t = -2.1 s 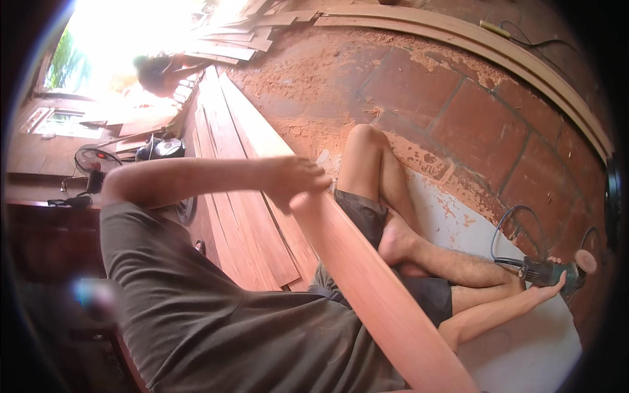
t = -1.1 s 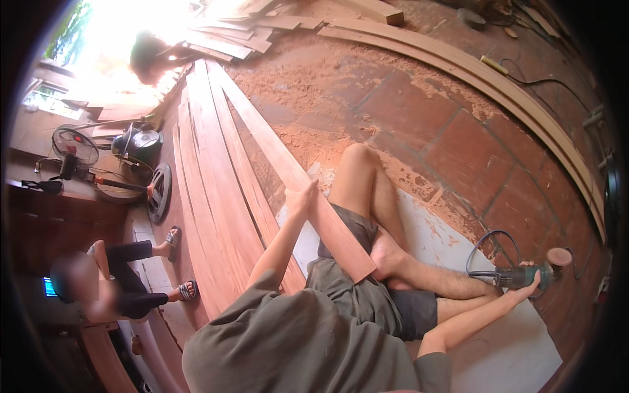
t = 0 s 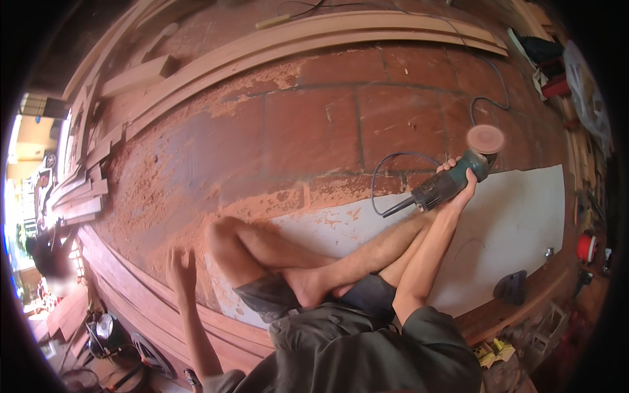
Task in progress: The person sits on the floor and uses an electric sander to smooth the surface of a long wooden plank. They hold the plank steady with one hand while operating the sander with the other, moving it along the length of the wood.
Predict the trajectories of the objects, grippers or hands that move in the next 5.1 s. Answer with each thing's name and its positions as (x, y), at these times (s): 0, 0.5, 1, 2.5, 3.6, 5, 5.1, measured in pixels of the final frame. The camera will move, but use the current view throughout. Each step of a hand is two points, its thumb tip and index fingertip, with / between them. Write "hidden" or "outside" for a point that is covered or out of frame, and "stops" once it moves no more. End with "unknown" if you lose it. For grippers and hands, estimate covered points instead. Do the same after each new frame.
green electric sander with orange disc: (454, 180) (446, 170) (448, 172) (449, 176) (448, 182) (450, 177) (454, 178)
long wooden plank: (246, 47) (283, 44) (258, 54) (215, 164) (245, 160) (219, 185) (232, 178)
left hand: (196, 253)/(187, 256) (274, 62)/(271, 56) (244, 67)/(243, 68) (211, 169)/(218, 158) (225, 189)/(236, 150) (246, 199)/(229, 173) (249, 195)/(230, 169)
right hand: (470, 170)/(459, 160) (454, 164)/(444, 155) (456, 166)/(448, 158) (461, 166)/(451, 157) (462, 173)/(452, 164) stops

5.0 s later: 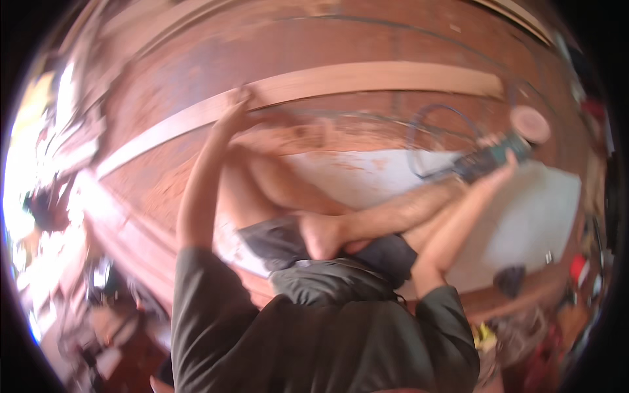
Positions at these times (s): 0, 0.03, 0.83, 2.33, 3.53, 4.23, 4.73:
green electric sander with orange disc: (495, 156) (499, 159) (504, 164) (490, 104) (488, 104) (485, 100) (464, 90)
long wooden plank: (241, 99) (257, 93) (262, 84) (323, 71) hidden hidden hidden
left hand: (268, 120)/(252, 89) (272, 116)/(253, 86) (251, 100)/(239, 71) (333, 83)/(327, 52) unknown
right hand: (511, 157)/(501, 145) (513, 157)/(503, 144) (523, 162)/(517, 150) (479, 97)/(502, 101) (478, 99)/(498, 103) (469, 93)/(491, 97) (455, 95)/(479, 93)

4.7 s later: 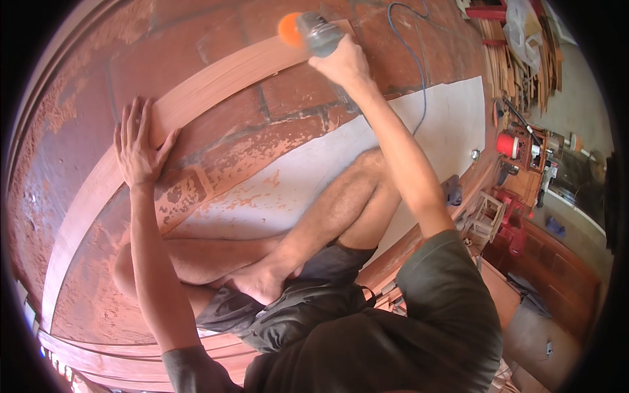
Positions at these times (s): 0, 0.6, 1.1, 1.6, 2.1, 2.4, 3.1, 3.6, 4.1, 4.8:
green electric sander with orange disc: (327, 47) (340, 58) (324, 52) (367, 55) (365, 43) (357, 44) (357, 46) (354, 45) (365, 44) (358, 38)
long wooden plank: hidden (152, 125) (142, 134) (132, 151) stops
right hand: (318, 59)/(346, 41) (330, 71)/(355, 54) (319, 71)/(336, 53) (359, 62)/(375, 51) (355, 51)/(372, 45) (350, 56)/(368, 45) (349, 54)/(369, 45) (347, 57)/(367, 45) (357, 52)/(375, 47) (353, 47)/(369, 38)

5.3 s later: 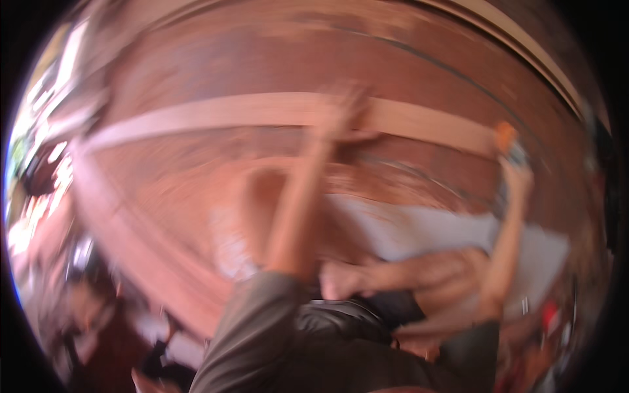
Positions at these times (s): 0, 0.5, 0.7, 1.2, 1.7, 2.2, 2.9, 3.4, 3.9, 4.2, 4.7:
green electric sander with orange disc: (513, 162) (511, 173) (494, 168) (507, 176) (472, 138) (474, 143) (463, 145) (475, 155) (470, 146) (466, 145) (451, 150)
long wooden plank: (334, 110) (356, 111) (350, 110) (352, 109) (354, 108) (343, 109) (321, 109) (326, 112) (326, 112) (307, 106) (299, 107)
left hand: (376, 132)/(367, 89) (368, 127)/(366, 89) (363, 126)/(359, 89) (365, 126)/(362, 89) (367, 125)/(362, 88) (370, 127)/(364, 90) (370, 120)/(364, 86) unknown
right hand: (502, 158)/(514, 162) (501, 170)/(518, 177) (484, 171)/(505, 173) (497, 175)/(516, 178) (462, 148)/(484, 145) (461, 151)/(484, 150) (452, 154)/(476, 149) (463, 163)/(486, 161) (460, 158)/(483, 155) (455, 157)/(478, 153) (441, 159)/(467, 155)

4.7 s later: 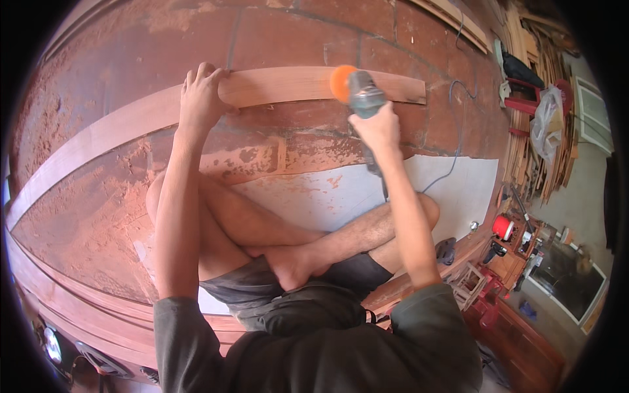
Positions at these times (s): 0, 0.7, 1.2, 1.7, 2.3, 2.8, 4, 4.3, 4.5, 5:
green electric sander with orange disc: (367, 105) (376, 93) (369, 97) (356, 93) (356, 89) (428, 118) (411, 124) (387, 113) (398, 108) (393, 102)
long wooden plank: (200, 96) (196, 96) (191, 98) (190, 97) (168, 100) (194, 95) (212, 92) (208, 95) (207, 95) hidden
left hand: (230, 111)/(229, 73) (237, 108)/(233, 67) (236, 106)/(234, 67) (232, 106)/(231, 67) (183, 118)/(173, 76) (189, 114)/(180, 83) (201, 112)/(198, 67) (199, 113)/(195, 70) (201, 111)/(199, 66) unknown
right hand: (358, 116)/(384, 107) (356, 98)/(380, 95) (351, 107)/(376, 99) (340, 105)/(369, 92) (344, 102)/(366, 90) (427, 105)/(421, 104) (394, 124)/(420, 123) (377, 120)/(405, 113) (382, 110)/(411, 108) (377, 103)/(404, 101)

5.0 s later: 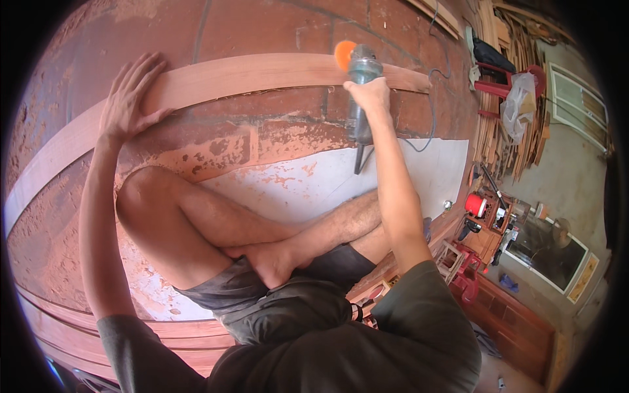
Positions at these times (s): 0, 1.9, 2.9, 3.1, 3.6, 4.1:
green electric sander with orange disc: (363, 84) (298, 77) (320, 78) (262, 80) (295, 82) (334, 94)
right hand: (346, 85)/(374, 83) (283, 92)/(319, 76) (301, 90)/(334, 76) (255, 104)/(285, 80) (282, 102)/(314, 85) (321, 104)/(350, 92)

